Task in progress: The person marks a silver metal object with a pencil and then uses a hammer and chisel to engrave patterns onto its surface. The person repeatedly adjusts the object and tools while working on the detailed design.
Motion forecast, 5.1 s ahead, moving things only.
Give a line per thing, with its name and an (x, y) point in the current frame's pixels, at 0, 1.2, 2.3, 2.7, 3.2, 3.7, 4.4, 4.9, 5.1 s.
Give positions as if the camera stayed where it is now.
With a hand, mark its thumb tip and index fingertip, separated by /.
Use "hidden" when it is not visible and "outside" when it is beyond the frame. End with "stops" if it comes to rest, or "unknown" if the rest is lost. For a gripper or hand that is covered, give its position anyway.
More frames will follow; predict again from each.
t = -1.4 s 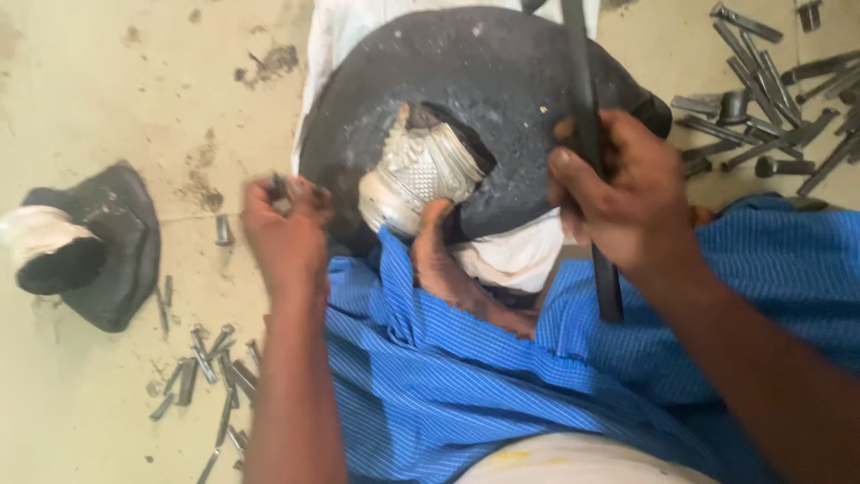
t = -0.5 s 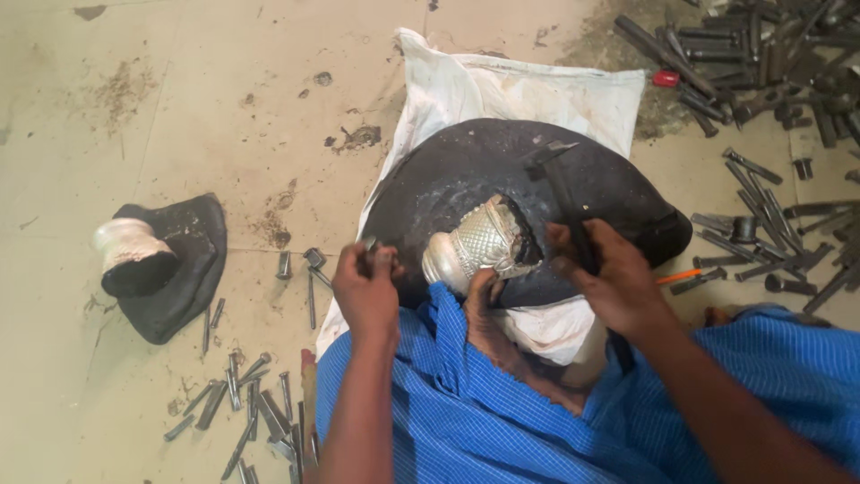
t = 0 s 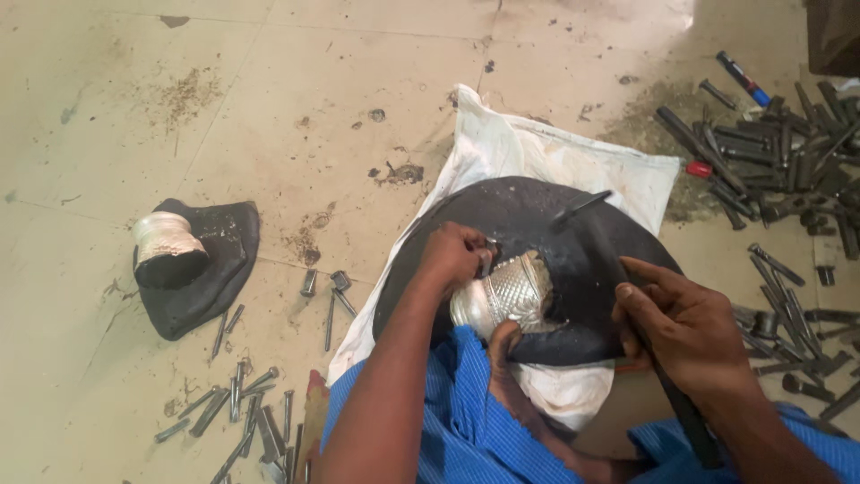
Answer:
dark-handled hammer: (641, 323) (629, 217) (613, 277) (609, 297) (633, 302) (608, 331) (604, 353) (615, 361) (665, 353)
short steel chisel: (489, 249) (492, 251) (494, 264) (494, 273) (498, 282) (501, 291) (506, 299) (510, 308) (480, 321)
left hand: (489, 254)/(483, 248) (494, 256)/(490, 244) (491, 273)/(492, 259) (492, 281)/(494, 265) (495, 293)/(498, 277) (496, 299)/(498, 285) (497, 309)/(504, 294) (510, 334)/(509, 304) (476, 328)/(479, 311)
right hand: (624, 292)/(627, 261) (618, 237)/(595, 209) (610, 302)/(602, 248) (619, 321)/(617, 271) (622, 343)/(627, 296) (612, 370)/(611, 321) (633, 380)/(624, 338) (627, 380)/(625, 343) (644, 370)/(658, 328)

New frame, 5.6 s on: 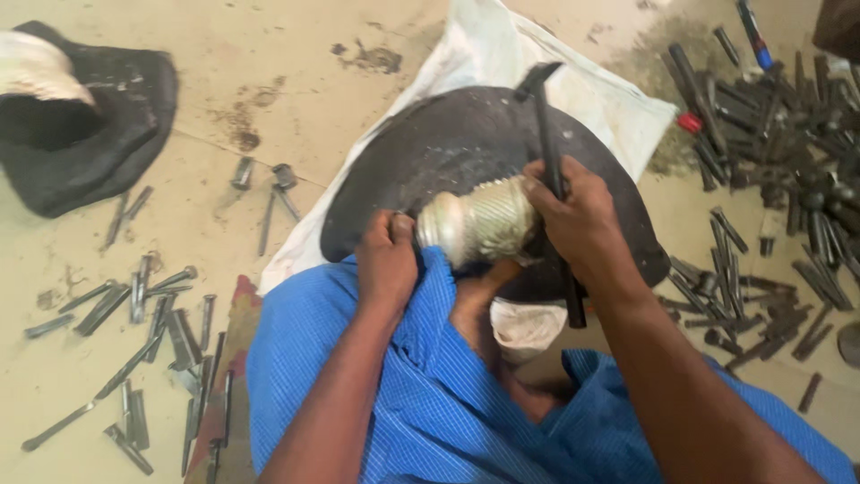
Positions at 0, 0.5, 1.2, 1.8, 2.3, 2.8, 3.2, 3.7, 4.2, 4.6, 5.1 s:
dark-handled hammer: (555, 191) (575, 222) (601, 234) (605, 200) (578, 224) (628, 177) (580, 228) (573, 254) (611, 242) (574, 261) (570, 275)
short steel chisel: (400, 223) (375, 223) (471, 167) (479, 166) (479, 172) (474, 178) (478, 188) (474, 204) (483, 203) (486, 207) (488, 212)
left hand: (404, 218)/(409, 223) (390, 221)/(398, 220) (471, 175)/(477, 174) (471, 181)/(476, 174) (470, 192)/(474, 176) (462, 196)/(471, 179) (463, 203)/(471, 187) (467, 210)/(470, 192) (468, 212)/(470, 193) (468, 217)/(470, 197) (473, 220)/(470, 201)
right hand: (528, 182)/(531, 181) (546, 229)/(547, 195) (579, 227)/(587, 186) (590, 186)/(585, 153) (585, 227)/(572, 191) (610, 216)/(608, 162) (581, 259)/(575, 212) (589, 279)/(586, 230) (600, 282)/(607, 233) (580, 303)/(581, 250) (586, 302)/(587, 271)

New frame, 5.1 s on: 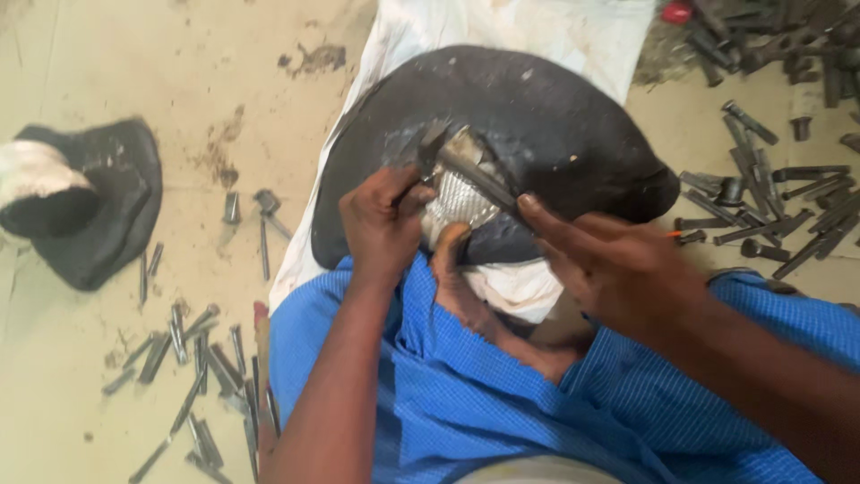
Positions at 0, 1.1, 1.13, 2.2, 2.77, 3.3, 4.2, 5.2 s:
embossed silver vessel: (462, 192) (462, 192) (462, 192) (462, 192) (462, 192) (445, 189) (442, 165) (446, 153)
dark-handled hammer: (531, 219) (538, 239) (541, 237) (583, 256) (604, 260) (590, 250) (541, 236) (566, 205)
short steel chisel: (425, 179) (432, 195) (433, 194) (448, 212) (316, 235) (296, 248) stops
left hand: (431, 188)/(422, 170) (432, 199)/(428, 182) (432, 200)/(429, 183) (427, 222)/(431, 200) (327, 237)/(314, 233) (434, 232)/(396, 175) (361, 164)/(366, 132) (441, 206)/(368, 125)
right hand: (555, 243)/(546, 211) (565, 267)/(563, 245) (563, 270)/(564, 251) (584, 278)/(588, 239) (592, 244)/(604, 212) (540, 232)/(568, 163) (468, 176)/(492, 138) (536, 199)/(560, 149)

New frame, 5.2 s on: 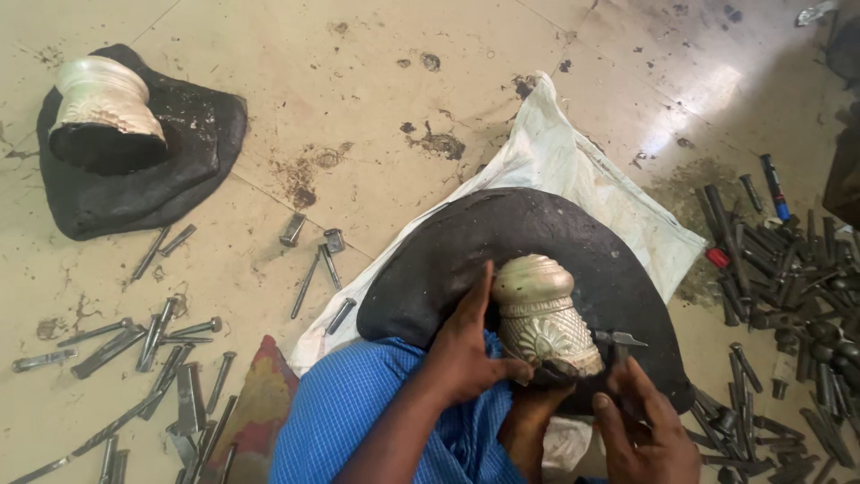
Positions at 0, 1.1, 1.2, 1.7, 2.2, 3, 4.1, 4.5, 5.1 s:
embossed silver vessel: (543, 320) (487, 333) (484, 332) (537, 330) (514, 332) (530, 347) (489, 393) (494, 358) (494, 345)
orange pencil: (639, 442) (639, 442) (639, 442) (639, 442) (639, 442) (639, 442) (677, 426) (735, 447) (608, 358)
left hand: (529, 372)/(486, 262) (450, 300)/(453, 270) (442, 301)/(445, 275) (495, 304)/(498, 274) (479, 320)/(471, 278) (529, 358)/(498, 282) (495, 410)/(470, 318) (508, 363)/(468, 280) (452, 268)/(468, 270)
right hand: (600, 397)/(631, 361) (469, 394)/(545, 304) (468, 389)/(540, 300) (499, 375)/(600, 302) (521, 398)/(564, 343) (549, 407)/(567, 354) (634, 440)/(632, 412) (692, 418)/(674, 391) (543, 328)/(533, 318)

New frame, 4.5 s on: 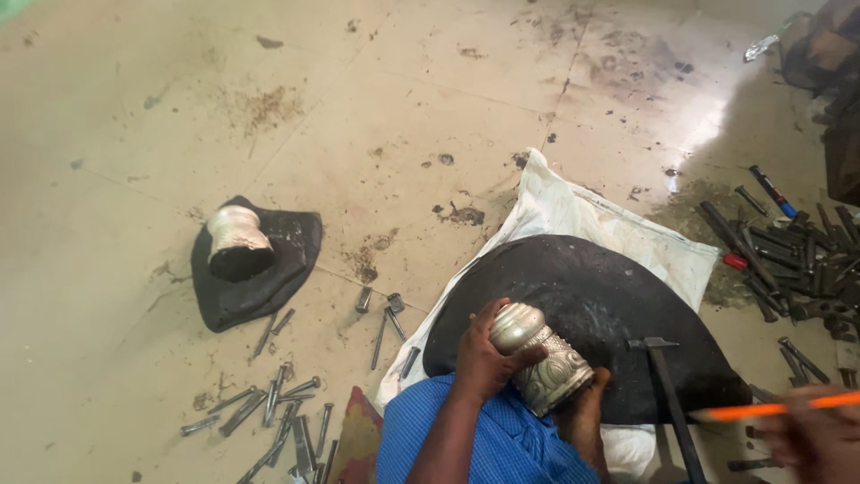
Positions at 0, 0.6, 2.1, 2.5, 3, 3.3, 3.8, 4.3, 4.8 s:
orange pencil: (779, 407) (630, 343) (611, 335) (617, 339) (643, 346) (617, 375) (619, 367) stops
left hand: (548, 353)/(506, 301) (493, 295)/(506, 296) stops
right hand: (712, 373)/(693, 356) (571, 324)/(563, 320) (540, 326)/(538, 316) (544, 331)/(542, 323) (564, 332)/(563, 324) (544, 353)/(540, 337) (546, 347)/(538, 328) stops

